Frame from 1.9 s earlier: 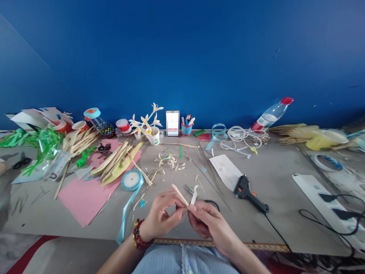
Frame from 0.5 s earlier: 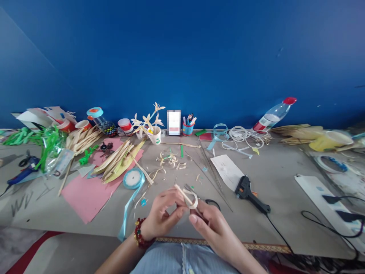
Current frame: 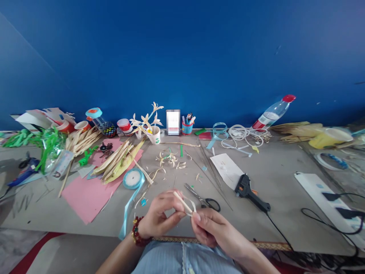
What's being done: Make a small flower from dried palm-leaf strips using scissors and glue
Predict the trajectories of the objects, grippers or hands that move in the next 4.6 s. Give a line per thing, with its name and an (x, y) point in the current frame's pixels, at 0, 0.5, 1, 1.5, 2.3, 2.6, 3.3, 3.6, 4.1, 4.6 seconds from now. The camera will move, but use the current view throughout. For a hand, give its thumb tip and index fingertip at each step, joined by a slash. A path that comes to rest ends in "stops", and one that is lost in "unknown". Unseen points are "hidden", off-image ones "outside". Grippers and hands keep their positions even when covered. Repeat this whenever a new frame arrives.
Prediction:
long wooden stick: (192, 212) (198, 216) (207, 215) (242, 211) (219, 195) (185, 189) (178, 175) (179, 177) (176, 183) (178, 192)
pale palm-leaf strip: (193, 207) (193, 217) (197, 216) (189, 203) (181, 176) (184, 170) (186, 171) (187, 173) (181, 181) (184, 182)
left hand: (183, 213)/(185, 218) (178, 212)/(178, 215) (172, 209)/(171, 214) (159, 202)/(159, 209) (165, 191)/(169, 193) (169, 184)/(173, 184) (175, 178)/(177, 183) (176, 181)/(177, 185) (176, 186)/(176, 190) (173, 190)/(175, 192)
right hand: (194, 212)/(204, 236) (201, 214)/(211, 238) (209, 214)/(221, 239) (236, 196)/(243, 227) (218, 196)/(209, 198) (183, 192)/(190, 202) (182, 180)/(182, 188) (180, 178)/(186, 193) (179, 183)/(186, 201) (183, 190)/(192, 207)

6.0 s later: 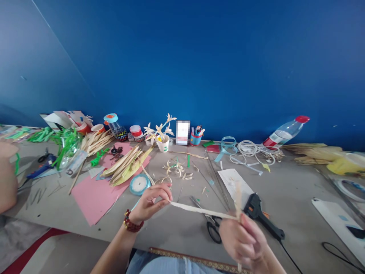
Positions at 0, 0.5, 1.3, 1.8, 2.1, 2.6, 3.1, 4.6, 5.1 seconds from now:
long wooden stick: (238, 215) (219, 195) (226, 198) stops
pale palm-leaf strip: (202, 211) (194, 185) (201, 192) (209, 189) (207, 189) (198, 191) (195, 180) stops
left hand: (168, 201)/(169, 205) (177, 196)/(179, 202) (192, 207)/(190, 210) (188, 214)/(187, 221) (193, 207)/(192, 208) (194, 203)/(191, 206) (193, 193)/(190, 193) (195, 186)/(192, 190) (196, 186)/(191, 189)
right hand: (242, 210)/(245, 237) (229, 202)/(225, 191) (198, 195)/(202, 205) (203, 193)/(208, 204) (202, 195)/(207, 205) (205, 201)/(204, 208) (223, 231)/(223, 230) (220, 243)/(218, 237) (218, 241)/(221, 241)

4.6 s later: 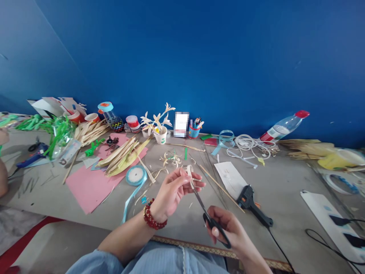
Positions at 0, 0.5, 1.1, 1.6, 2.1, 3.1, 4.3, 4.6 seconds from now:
pale palm-leaf strip: (189, 174) (190, 172) (189, 173) (189, 174) (186, 172) (196, 174) (197, 173) (200, 174)
left hand: (192, 177)/(189, 181) (192, 177)/(187, 180) (193, 178)/(187, 181) (192, 179)/(187, 183) (188, 177)/(185, 181) (200, 183)/(195, 187) (202, 182)/(198, 185) (204, 183)/(200, 185)
right hand: (214, 231)/(211, 225) (212, 229)/(215, 228) (212, 228)/(217, 229) (209, 226)/(221, 229) (212, 239)/(218, 232) (210, 227)/(206, 224) (212, 226)/(209, 224) (211, 224)/(213, 225)

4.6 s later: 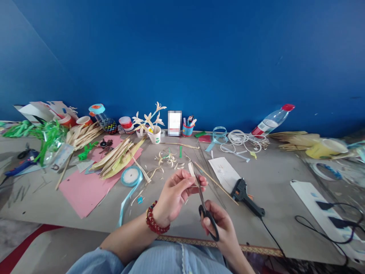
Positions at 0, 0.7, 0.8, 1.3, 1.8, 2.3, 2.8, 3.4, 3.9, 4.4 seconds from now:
pale palm-leaf strip: (191, 170) (197, 181) (195, 181) (192, 177) (192, 177) (192, 177) (193, 177) (193, 176) (197, 177) (199, 186)
black-handled scissors: (204, 208) (220, 189) (220, 191) (200, 213) (198, 211) (198, 210) (198, 210) (198, 210) (200, 210) (201, 213)
left hand: (196, 178)/(192, 181) (196, 192)/(194, 194) (193, 191)/(192, 195) (191, 192)/(189, 198) (191, 193)/(186, 199) (192, 193)/(187, 199) (192, 193)/(188, 199) (192, 192)/(188, 198) (191, 192)/(188, 196) (190, 196)/(185, 200)
right hand: (204, 217)/(207, 219) (208, 193)/(208, 190) (211, 199)/(208, 195) (199, 225)/(202, 229) (195, 220)/(201, 224) (195, 220)/(201, 224) (194, 221)/(201, 224) (195, 217)/(200, 225) (197, 218)/(200, 225) (202, 225)/(202, 227)

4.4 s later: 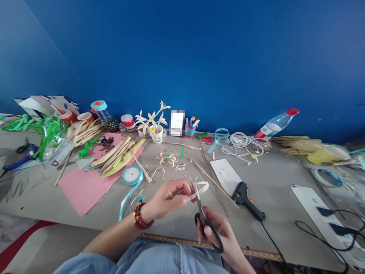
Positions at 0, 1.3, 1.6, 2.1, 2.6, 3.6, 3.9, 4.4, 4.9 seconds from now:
pale palm-leaf strip: (202, 189) (199, 199) (198, 200) (198, 200) (196, 199) (189, 195) stops
black-handled scissors: (202, 215) (205, 222) (205, 223) (206, 223) (212, 221) (223, 204) stops
left hand: (193, 199)/(187, 202) (189, 191)/(185, 193) (189, 190)/(185, 192) (190, 190)/(187, 191) (189, 189)/(185, 192) (183, 192)/(181, 195) (185, 193)/(184, 195) (183, 195)/(182, 199) (185, 196)/(182, 199)
right hand: (205, 229)/(203, 230) (206, 234)/(208, 235) (205, 234)/(209, 236) (204, 237)/(210, 236) (205, 225)/(214, 229) (203, 206)/(205, 206) (194, 195)/(193, 200) (194, 194)/(196, 200) (195, 192)/(198, 199)

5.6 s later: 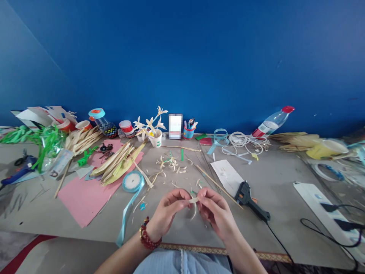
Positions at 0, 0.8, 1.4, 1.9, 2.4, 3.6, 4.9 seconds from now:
pale palm-leaf strip: (193, 201) (192, 204) (193, 204) (191, 201) (189, 207) (193, 208) (187, 182)
left hand: (188, 201)/(190, 203) (188, 205)/(185, 207) (190, 206)/(187, 208) (186, 200)/(184, 203) (188, 207)/(186, 209) (186, 207)/(183, 209) (176, 199)/(175, 201)
right hand: (199, 195)/(203, 202) (197, 198)/(199, 206) (198, 199)/(200, 206) (200, 198)/(198, 204) (191, 205)/(195, 209) (200, 203)/(206, 210) (190, 181)/(192, 186)

